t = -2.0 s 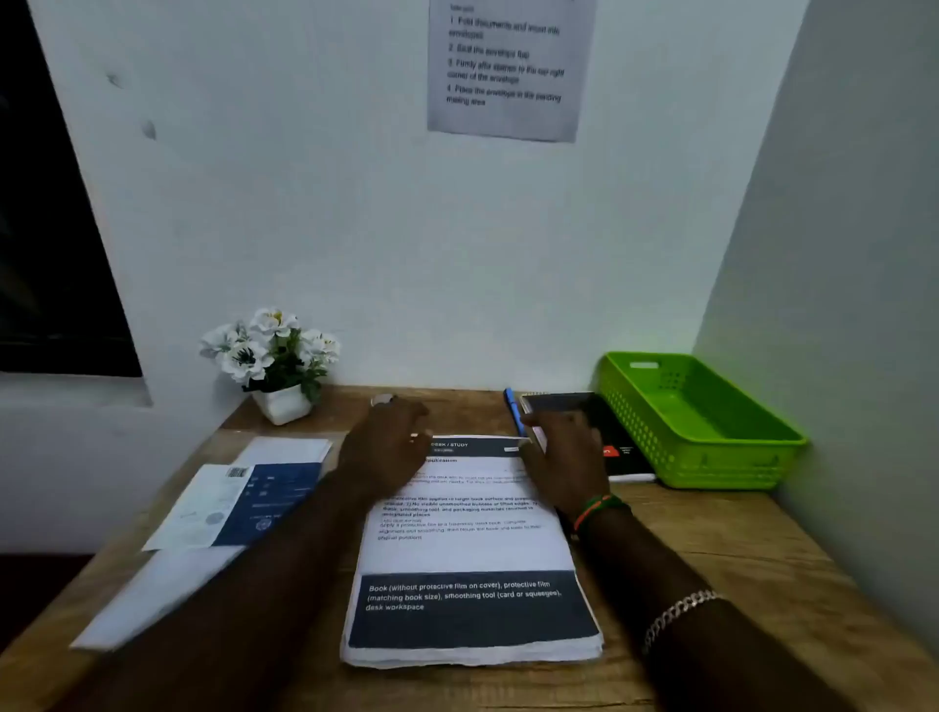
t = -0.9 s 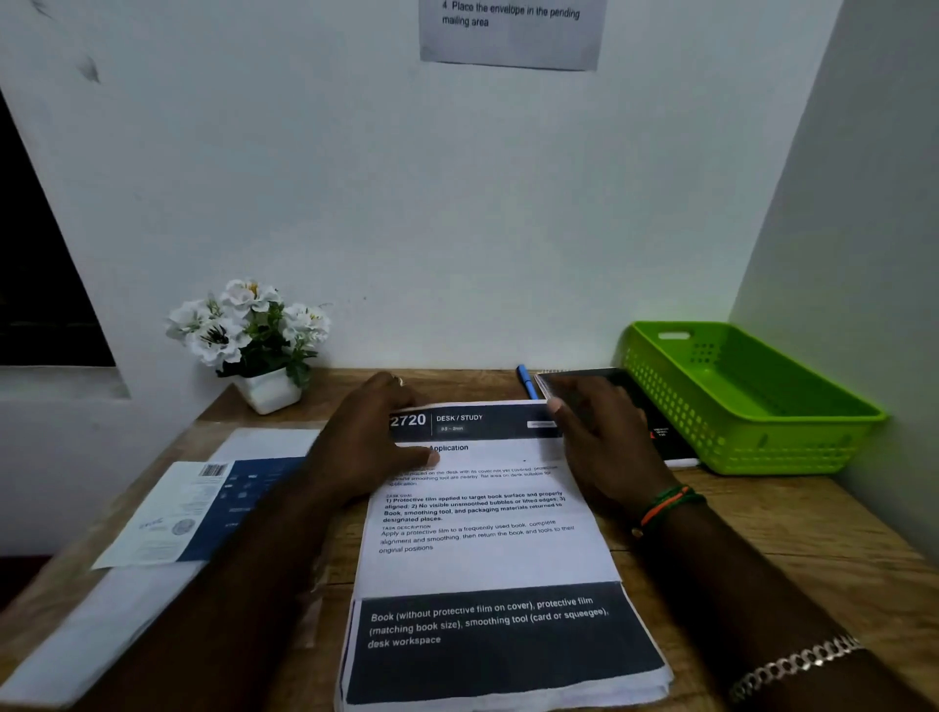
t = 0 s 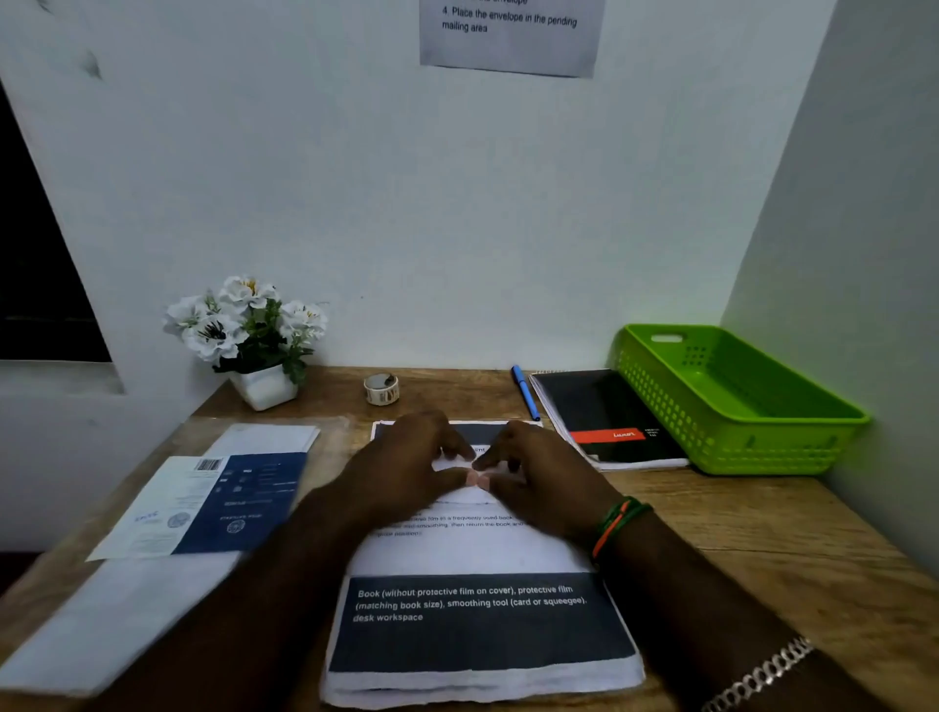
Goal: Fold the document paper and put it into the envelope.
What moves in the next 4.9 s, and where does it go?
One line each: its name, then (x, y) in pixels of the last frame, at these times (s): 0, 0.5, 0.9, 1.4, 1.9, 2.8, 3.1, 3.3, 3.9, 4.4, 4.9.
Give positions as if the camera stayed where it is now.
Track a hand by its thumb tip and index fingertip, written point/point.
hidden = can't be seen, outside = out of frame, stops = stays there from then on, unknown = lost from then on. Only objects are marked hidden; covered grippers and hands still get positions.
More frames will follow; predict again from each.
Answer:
printed document sheet: (477, 555) (476, 556) (476, 552) (473, 555) (484, 550) (470, 508) (467, 499) (470, 496) (483, 509) stops
left hand: (478, 470)/(475, 452) (466, 480)/(457, 451) (465, 481)/(455, 453) (465, 479)/(454, 450) (474, 453)/(463, 442) (423, 420)/(411, 422) (420, 419)/(412, 418) (415, 425)/(409, 417) (460, 493)/(419, 471) (483, 487)/(462, 440) (480, 496)/(459, 446)
right hand: (474, 477)/(473, 464) (479, 477)/(474, 455) (543, 457)/(550, 454) (502, 471)/(506, 449) (510, 447)/(518, 450) (540, 423)/(546, 424) (555, 421)/(559, 418) (557, 423)/(560, 418) (560, 485)/(548, 478) (492, 474)/(484, 447) (522, 452)/(521, 455)

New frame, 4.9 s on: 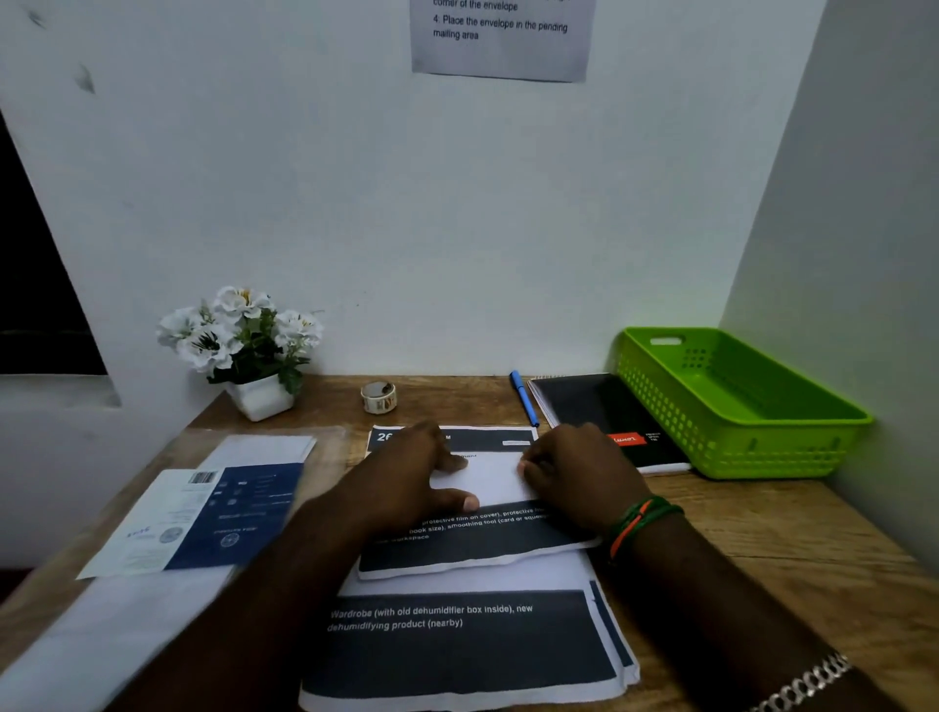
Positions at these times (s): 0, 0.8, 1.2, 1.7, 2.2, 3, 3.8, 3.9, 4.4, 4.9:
printed document sheet: (477, 514) (464, 511) (472, 505) (470, 502) (475, 505) (468, 482) (464, 476) (463, 481) (466, 481) (474, 481)
left hand: (479, 505)/(457, 454) (412, 487)/(381, 471) (453, 489)/(429, 455) (463, 471)/(439, 438) (427, 426)/(414, 434) (416, 415)/(411, 420) (442, 503)/(417, 482) (457, 504)/(421, 481) (480, 486)/(468, 440) (474, 491)/(458, 467)
right hand: (521, 460)/(521, 463) (506, 470)/(527, 466) (507, 469)/(528, 460) (495, 451)/(497, 451) (502, 446)/(505, 451) (554, 434)/(559, 439) (538, 490)/(540, 478) (533, 506)/(534, 485) (476, 499)/(474, 446) (475, 496)/(478, 450)

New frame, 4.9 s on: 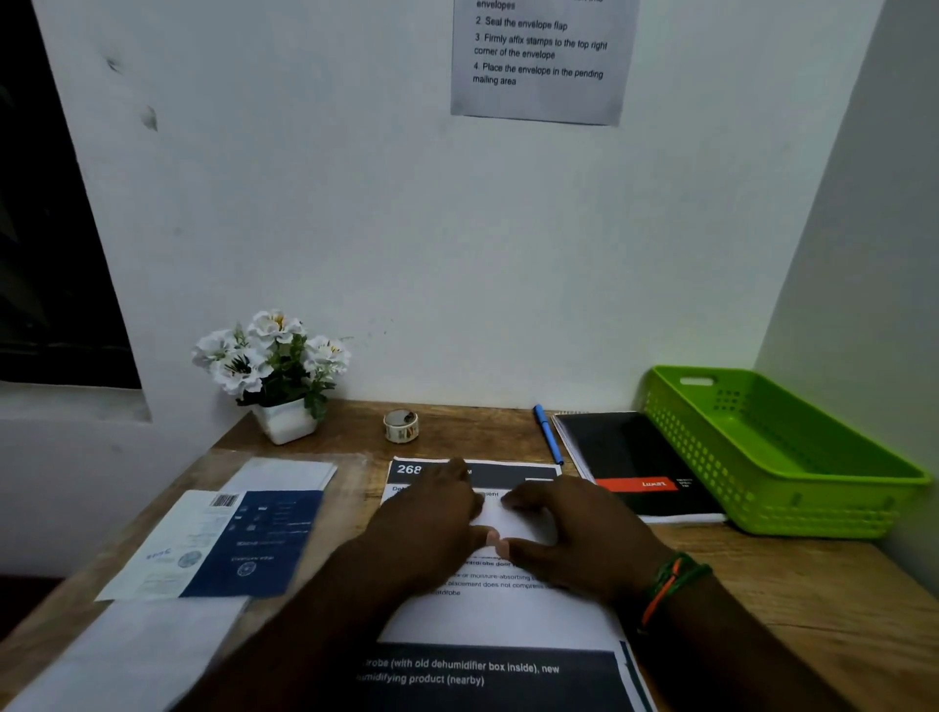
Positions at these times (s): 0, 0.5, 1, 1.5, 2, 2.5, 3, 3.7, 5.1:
printed document sheet: (496, 521) (490, 528) (491, 523) (498, 522) (500, 521) (501, 516) (508, 511) (482, 528) (479, 547)
white envelope: (179, 606) (179, 606) (179, 606) (179, 606) (179, 606) (179, 606) (179, 606) (179, 606) (99, 668)
left hand: (496, 532)/(480, 505) (489, 505)/(457, 483) (502, 530)/(483, 505) (507, 534)/(468, 499) (509, 528)/(491, 474) (500, 465)/(489, 474) (432, 456)/(430, 471) (421, 488)/(419, 494) (104, 702)/(102, 650)
right hand: (498, 538)/(501, 489) (500, 542)/(504, 492) (489, 535)/(489, 495) (578, 506)/(580, 500) (527, 520)/(527, 485) (529, 489)/(536, 489) (566, 483)/(565, 495) (559, 517)/(565, 525) (141, 662)/(121, 659)

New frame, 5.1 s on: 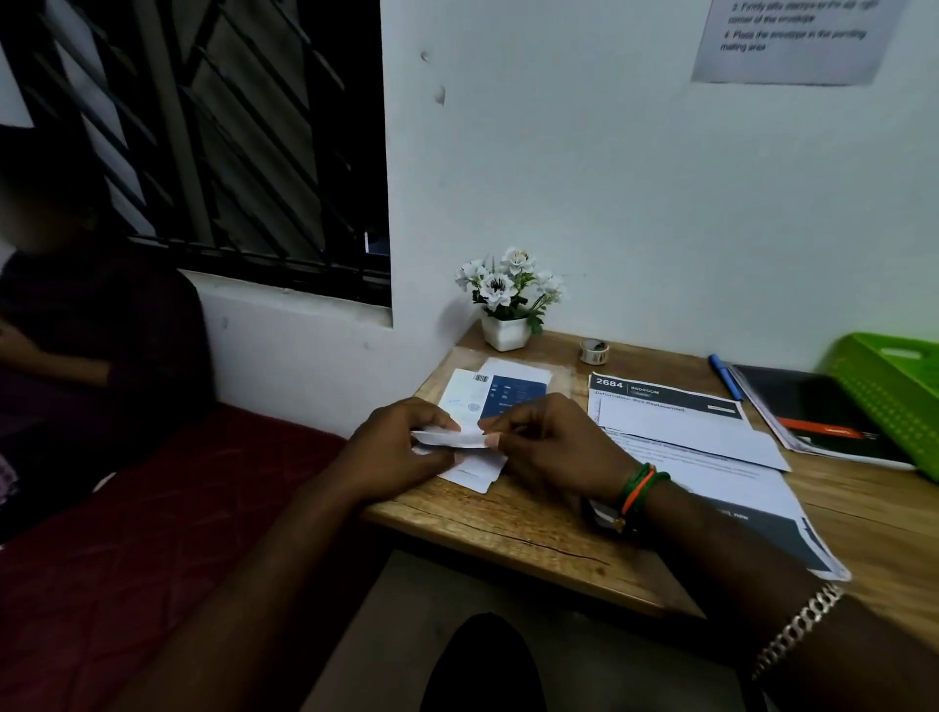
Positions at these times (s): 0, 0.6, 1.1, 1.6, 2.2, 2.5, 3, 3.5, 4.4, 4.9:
printed document sheet: (687, 432) (687, 432) (687, 432) (687, 432) (687, 432) (687, 432) (687, 432) (687, 432) (695, 430) (738, 410)
white envelope: (467, 437) (468, 429) (456, 430) (440, 410) (595, 276) (609, 339) (626, 378) (625, 381) (590, 377) (578, 369)
left hand: (464, 458)/(455, 434) (461, 459)/(433, 464) (511, 485)/(502, 448) (498, 457)/(473, 453) (640, 337)/(557, 238) (647, 378)/(663, 291) (682, 424)/(672, 328) (689, 434)/(678, 344) (669, 417)/(640, 337) (657, 406)/(626, 324)
right hand: (494, 437)/(480, 434) (484, 418)/(481, 422) (482, 418)/(473, 429) (467, 393)/(452, 397) (715, 254)/(695, 254) (730, 344)/(750, 332) (746, 387)/(737, 387) (738, 382)/(727, 378) (743, 450)/(742, 417) (793, 402)/(796, 405)

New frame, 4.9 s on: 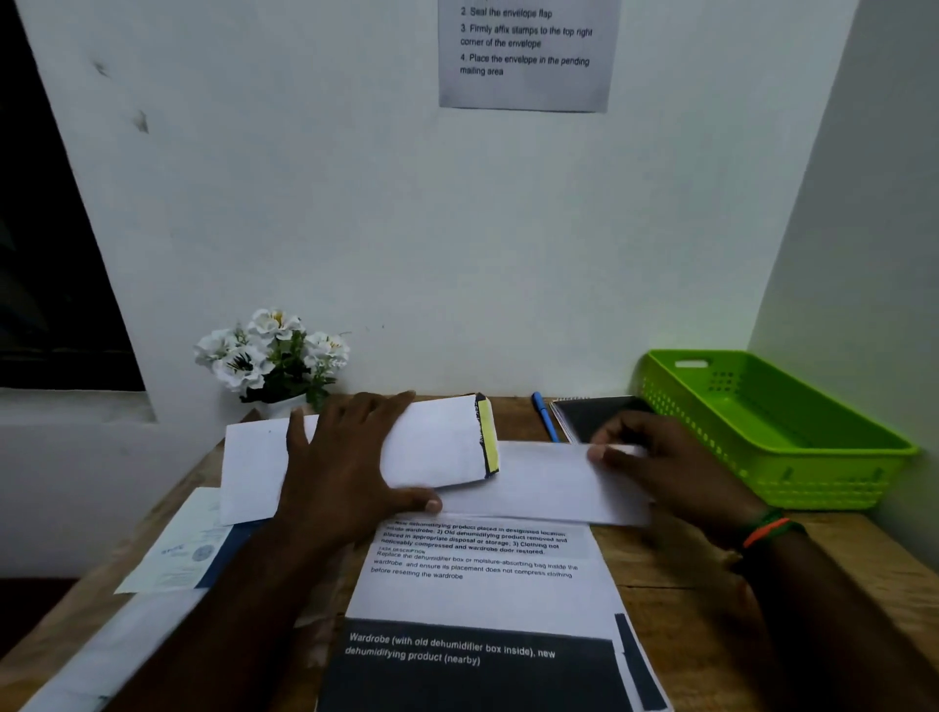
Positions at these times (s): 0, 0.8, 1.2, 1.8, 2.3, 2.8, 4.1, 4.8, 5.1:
printed document sheet: (536, 483) (580, 410) (585, 421) (589, 419) (546, 465) (543, 455) hidden hidden hidden
white envelope: (359, 457) (346, 455) (351, 452) (352, 454) (383, 463) (385, 461) (394, 464) (415, 466) (429, 463)
left hand: (446, 498)/(408, 390) (442, 490)/(396, 382) (443, 486)/(396, 380) (444, 489)/(398, 384) (471, 513)/(436, 397) (478, 512)/(441, 397) (490, 511)/(444, 394) (506, 505)/(478, 394) (523, 498)/(498, 402)
right hand: (594, 454)/(598, 457) (642, 396)/(647, 396) (644, 403)/(647, 404) (649, 398)/(653, 397) (580, 436)/(583, 430) (564, 437)/(556, 414) (521, 454)/(513, 456) (544, 444)/(561, 432) (553, 426)/(556, 426)

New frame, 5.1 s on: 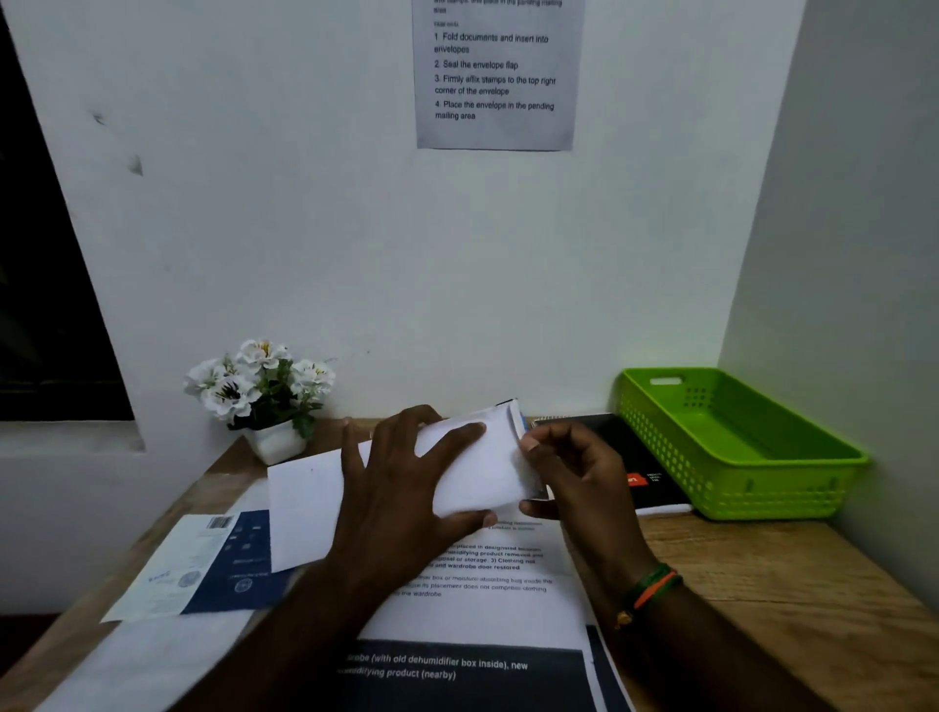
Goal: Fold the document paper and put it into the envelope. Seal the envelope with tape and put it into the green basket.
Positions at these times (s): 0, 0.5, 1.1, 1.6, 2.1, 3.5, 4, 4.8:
white envelope: (406, 484) (442, 453) (516, 385) (440, 500) (420, 536) (458, 530) stops
small roll of clear tape: hidden hidden hidden (375, 441) (375, 441) (490, 435) stops
left hand: (498, 515)/(473, 424) (537, 500)/(504, 406) (415, 366)/(422, 390) (329, 476)/(323, 485) (331, 518)/(308, 478) (484, 465)/(497, 410) (499, 468)/(506, 424) (494, 454)/(498, 422)
right hand: (524, 445)/(527, 445) (546, 428)/(552, 425) (501, 423)/(521, 385) (544, 510)/(560, 496) (510, 533)/(528, 519) (501, 446)/(506, 423) (518, 437)/(517, 438) (514, 432)/(514, 435)

